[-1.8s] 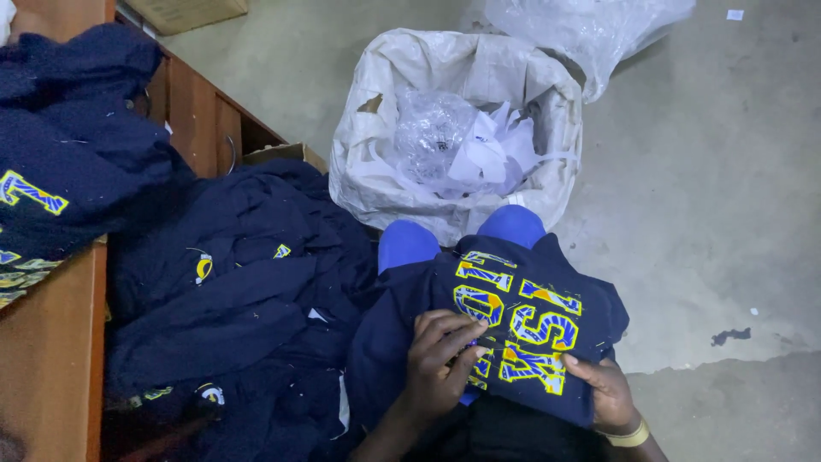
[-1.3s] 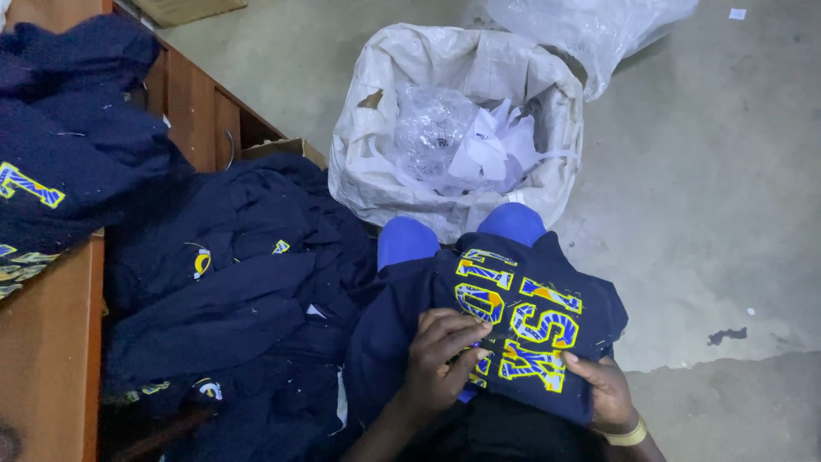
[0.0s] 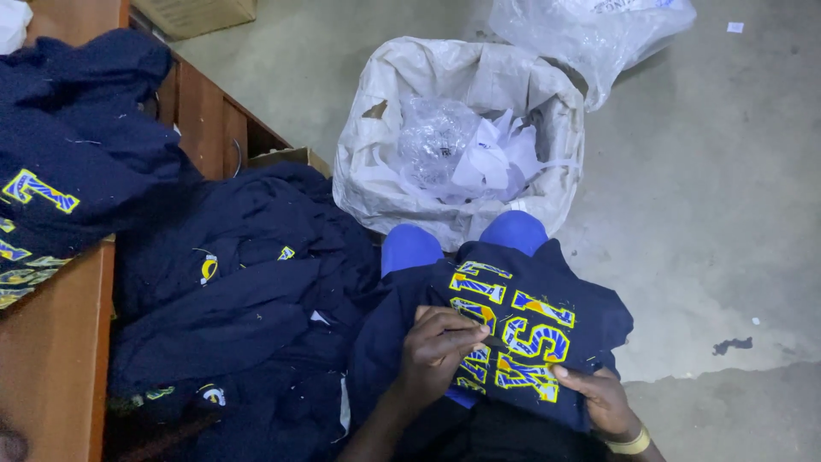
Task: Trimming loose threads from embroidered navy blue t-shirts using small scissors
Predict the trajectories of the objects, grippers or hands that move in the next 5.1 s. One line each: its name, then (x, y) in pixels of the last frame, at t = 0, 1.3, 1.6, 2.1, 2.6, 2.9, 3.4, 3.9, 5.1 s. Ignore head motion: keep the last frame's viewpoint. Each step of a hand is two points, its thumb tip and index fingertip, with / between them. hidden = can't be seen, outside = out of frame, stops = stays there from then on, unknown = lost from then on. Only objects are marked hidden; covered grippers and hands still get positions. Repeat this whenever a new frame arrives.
navy t-shirt with ISK LIONS embroidery: (503, 329) (504, 322) (504, 323) (505, 321) (503, 316) (504, 308) stops
small purple thread snips: (488, 340) (485, 344) (494, 348) (489, 340) (491, 333) (506, 355) stops
left hand: (481, 337)/(485, 330) (488, 348)/(492, 334) (497, 355)/(506, 341) (488, 342)/(489, 326) (495, 338)/(494, 320) (513, 363)/(519, 347) (520, 366)/(521, 348) (514, 362)/(515, 346) (516, 359)/(523, 354)
right hand: (564, 379)/(553, 350) (564, 365)/(558, 331) (566, 349)/(551, 326) (556, 353)/(550, 317) (557, 341)/(557, 310) (557, 326)/(562, 297) (561, 330)/(564, 307) (559, 325)/(562, 301) (548, 329)/(550, 308)

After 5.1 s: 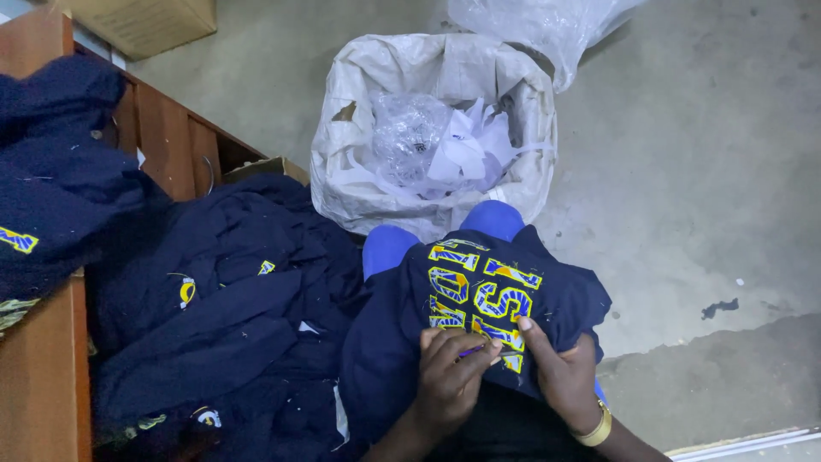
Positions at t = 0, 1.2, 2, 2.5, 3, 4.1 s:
navy t-shirt with ISK LIONS embroidery: (475, 303) (474, 304) (484, 313) (484, 316) (483, 317) (489, 310)
small purple thread snips: (486, 350) (488, 351) (470, 337) (466, 328) (477, 337) (475, 335)
left hand: (493, 354)/(498, 348) (496, 355)/(501, 347) (481, 339)/(476, 323) (473, 329)/(465, 311) (480, 346)/(479, 331) (483, 332)/(482, 323)
right hand: (521, 321)/(524, 299) (522, 317)/(520, 299) (539, 346)/(528, 311) (535, 350)/(527, 316) (533, 354)/(532, 318) (548, 350)/(541, 332)

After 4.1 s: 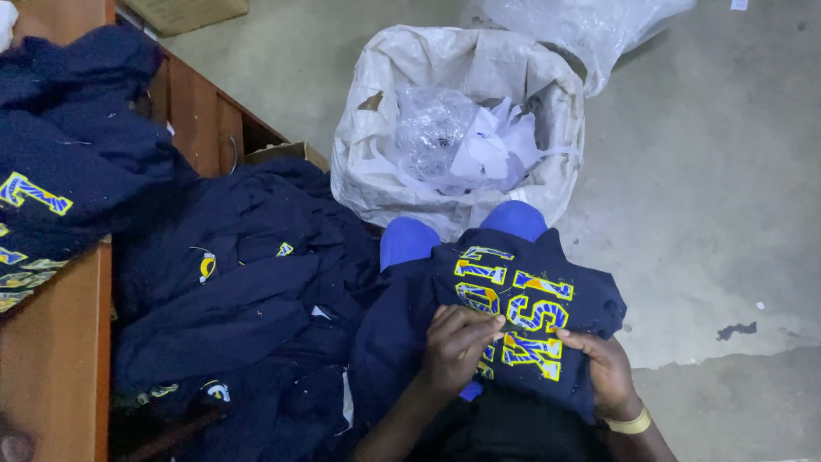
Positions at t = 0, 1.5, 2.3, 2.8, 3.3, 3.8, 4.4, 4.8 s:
small purple thread snips: (494, 332) (489, 335) (487, 343) (485, 343) (486, 345) (480, 343) (448, 333) (471, 313)
left hand: (501, 331)/(502, 321) (489, 339)/(492, 324) (486, 344)/(492, 333) (482, 346)/(487, 333) (486, 343)/(486, 337) (480, 346)/(481, 335) (460, 332)/(464, 310) (485, 309)/(497, 286)
right hand: (565, 355)/(559, 336) (562, 326)/(549, 307) (560, 331)/(550, 307) (558, 331)/(548, 302) (557, 330)/(542, 311) (558, 332)/(546, 301) (558, 334)/(539, 316) (547, 323)/(537, 305)

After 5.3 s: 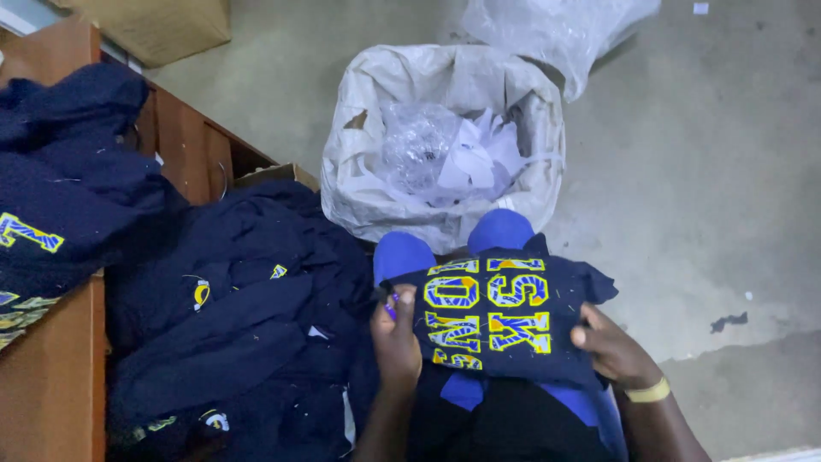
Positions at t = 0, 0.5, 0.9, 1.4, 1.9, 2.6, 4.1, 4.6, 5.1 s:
navy t-shirt with ISK LIONS embroidery: (485, 313) (513, 348) (502, 311) (493, 311) (490, 310) (498, 310) (499, 316) stops
small purple thread snips: (389, 305) (397, 348) (455, 370) (475, 372) (475, 370) (463, 359) (445, 350) (450, 348) (456, 354)
left hand: (408, 294)/(414, 293) (421, 340)/(433, 342) (472, 360)/(471, 327) (482, 380)/(471, 341) (481, 374)/(470, 341) (468, 366)/(458, 334) (460, 354)/(466, 347) (464, 360)/(462, 340) (462, 358)/(457, 338)
right hand: (572, 334)/(540, 299) (595, 403)/(575, 355) (552, 357)/(538, 318) (537, 381)/(537, 367) (542, 375)/(540, 362) (545, 357)/(528, 327) (559, 340)/(536, 320) (558, 354)/(539, 320) (555, 381)/(550, 366)

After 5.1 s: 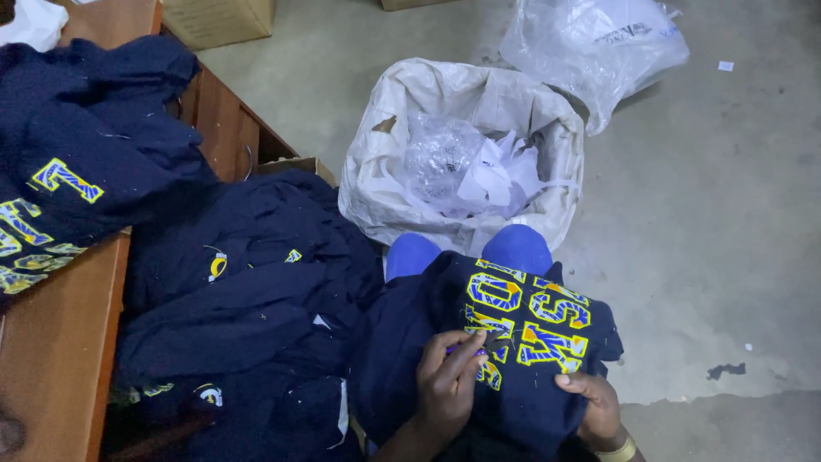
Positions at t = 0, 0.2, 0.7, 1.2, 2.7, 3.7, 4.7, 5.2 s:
navy t-shirt with ISK LIONS embroidery: (511, 326) (509, 328) (515, 328) (497, 320) (511, 307) stops
small purple thread snips: (476, 348) (471, 350) (438, 333) (414, 318) (488, 372) (481, 370) stops
left hand: (480, 353)/(480, 332) (479, 353)/(489, 338) (464, 334)/(448, 298) (444, 303)/(450, 293) (500, 381)/(499, 333) (494, 374)/(490, 343) (496, 372)/(491, 349) (488, 370)/(487, 351)
right hand: (562, 394)/(559, 378) (561, 391)/(555, 375) (567, 355)/(546, 326) (635, 330)/(630, 338) (546, 394)/(551, 361) (547, 392)/(558, 364) stops

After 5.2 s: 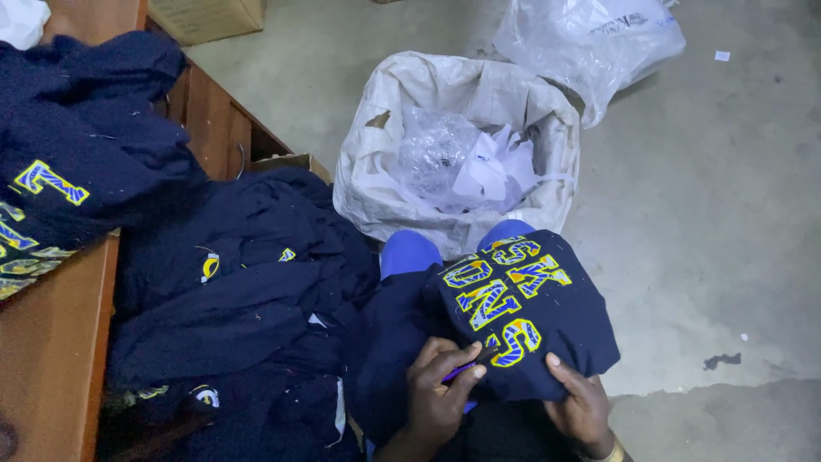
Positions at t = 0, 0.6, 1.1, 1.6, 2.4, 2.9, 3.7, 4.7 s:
navy t-shirt with ISK LIONS embroidery: (505, 302) (503, 302) (496, 307) (497, 308) (495, 314) (495, 313) (501, 322) (497, 308)
small purple thread snips: (467, 366) (476, 366) (483, 363) (482, 365) (470, 345) (475, 349) (479, 343) (501, 384)
left hand: (480, 367)/(479, 347) (488, 369)/(490, 354) (494, 367)/(490, 344) (492, 370)/(493, 347) (481, 366)/(492, 347) (484, 361)/(490, 343) (500, 346)/(497, 321) (509, 382)/(528, 347)
right hand: (541, 386)/(549, 359) (542, 390)/(544, 361) (543, 390)/(538, 369) (535, 390)/(539, 370) (547, 389)/(536, 373) (545, 390)/(537, 374) (556, 388)/(538, 350) (537, 343)/(510, 336)

